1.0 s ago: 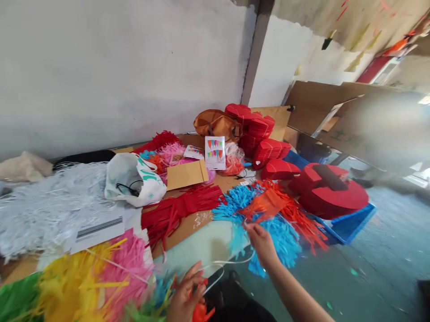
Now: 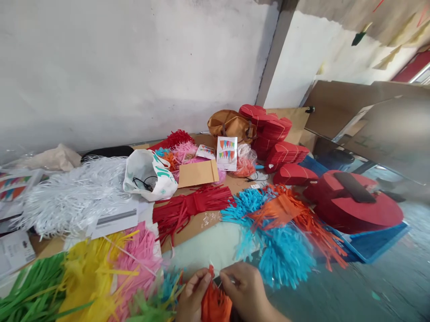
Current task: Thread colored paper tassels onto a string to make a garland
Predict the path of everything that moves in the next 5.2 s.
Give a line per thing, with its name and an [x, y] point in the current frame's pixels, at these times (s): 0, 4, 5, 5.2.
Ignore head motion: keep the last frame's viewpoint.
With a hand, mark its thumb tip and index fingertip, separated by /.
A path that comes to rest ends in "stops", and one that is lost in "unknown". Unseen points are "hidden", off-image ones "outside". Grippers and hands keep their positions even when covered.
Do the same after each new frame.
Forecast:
orange paper tassel: [215, 302] [148, 306] stops
blue paper tassel: [247, 215] [249, 213] [207, 245] [209, 245]
white string: [217, 277] [225, 288] stops
left hand: [209, 274]/[209, 272] [218, 257]/[216, 242] [198, 259]/[205, 253] [200, 270]/[210, 263]
right hand: [224, 273]/[221, 287] [242, 221]/[243, 221] unknown

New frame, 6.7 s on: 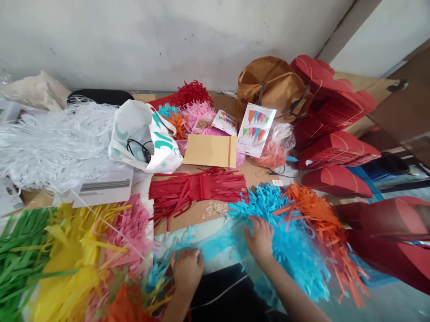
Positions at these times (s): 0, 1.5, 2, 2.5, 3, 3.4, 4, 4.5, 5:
blue paper tassel: [216, 244] [210, 250] [210, 249] [209, 248] [210, 244] [208, 244] [213, 247] stops
left hand: [200, 252]/[201, 254] [199, 257]/[205, 257] [199, 259]/[203, 258] [199, 257]/[203, 255] [200, 246]/[199, 251] [201, 250]/[206, 251] [202, 255]/[208, 254] [202, 248]/[203, 253] [206, 252]/[211, 250]
right hand: [242, 228]/[242, 221] [220, 252]/[218, 247] [223, 251]/[223, 251] [220, 250]/[222, 250] [221, 237]/[224, 239] [216, 246]/[215, 247] [225, 243]/[224, 246] [225, 242]/[227, 243] [218, 247]/[217, 248]

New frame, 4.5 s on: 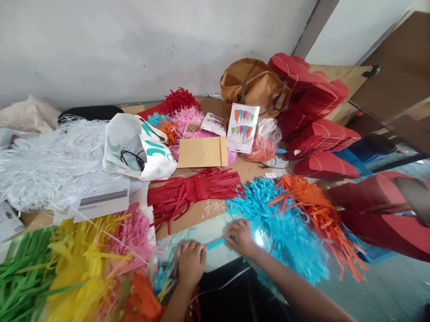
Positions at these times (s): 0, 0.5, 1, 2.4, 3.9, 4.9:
blue paper tassel: [214, 243] [212, 243] [217, 244] [219, 246] [186, 286] outside
left hand: [203, 246]/[205, 251] [208, 249]/[213, 247] [208, 250]/[214, 249] [216, 248]/[219, 249] [179, 272]/[186, 265] [203, 310]/[206, 304]
right hand: [225, 238]/[228, 238] [219, 243]/[219, 245] [222, 241]/[220, 245] [221, 243]/[222, 247] [203, 218]/[201, 220] [209, 313]/[214, 294]

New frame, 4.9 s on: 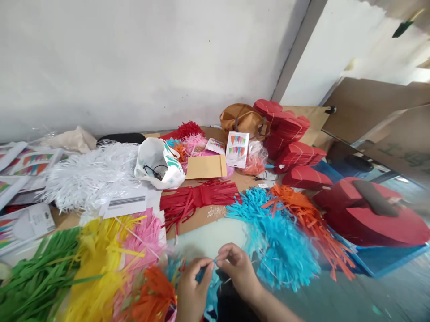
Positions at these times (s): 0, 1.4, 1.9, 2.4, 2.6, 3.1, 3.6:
blue paper tassel: [212, 286] hidden [207, 270] [211, 279] [213, 281] [220, 288] [230, 275]
white string: [226, 282] [226, 282] [226, 282] [226, 282] [226, 282] [226, 282] [242, 267]
right hand: [217, 262]/[220, 255] [218, 261]/[219, 261] [223, 263]/[219, 261] [228, 273]/[220, 262] [227, 267]/[225, 270] [225, 263]/[225, 262] [235, 253]/[233, 258]

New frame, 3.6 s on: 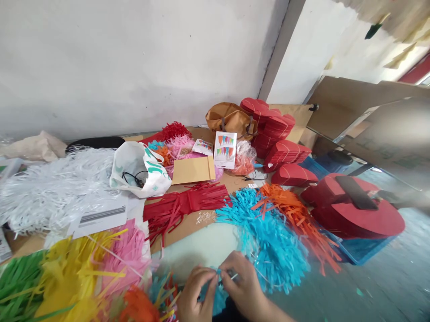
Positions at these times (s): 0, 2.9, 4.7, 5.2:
blue paper tassel: [216, 295] [203, 307] hidden hidden
white string: [232, 276] [210, 286] hidden [280, 256]
left hand: [213, 278]/[215, 275] [202, 292]/[201, 285] [183, 219]/[187, 212] [182, 198]/[187, 193]
right hand: [222, 269]/[220, 275] [207, 291]/[207, 305] [189, 201]/[192, 205] [188, 207]/[185, 209]

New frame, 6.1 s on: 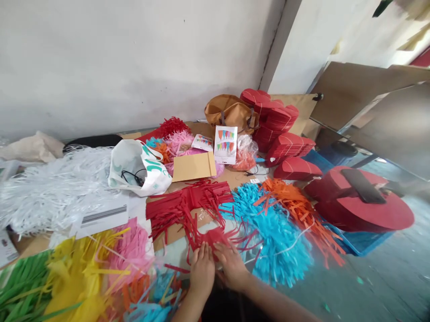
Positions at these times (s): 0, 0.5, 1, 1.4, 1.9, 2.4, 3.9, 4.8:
red paper tassel: [212, 240] [209, 235] [208, 229] stops
left hand: [207, 258]/[211, 247] [206, 255]/[212, 245] [202, 239]/[202, 241] [202, 239]/[203, 237] [213, 247]/[211, 240] [201, 246]/[204, 244] [198, 247]/[204, 246] [207, 243]/[210, 240]
right hand: [219, 269]/[213, 254] [218, 249]/[215, 249] [219, 233]/[218, 235] [221, 231]/[222, 229] [219, 240]/[219, 241] [221, 232]/[222, 233] [221, 233]/[222, 237] [215, 238]/[215, 240]

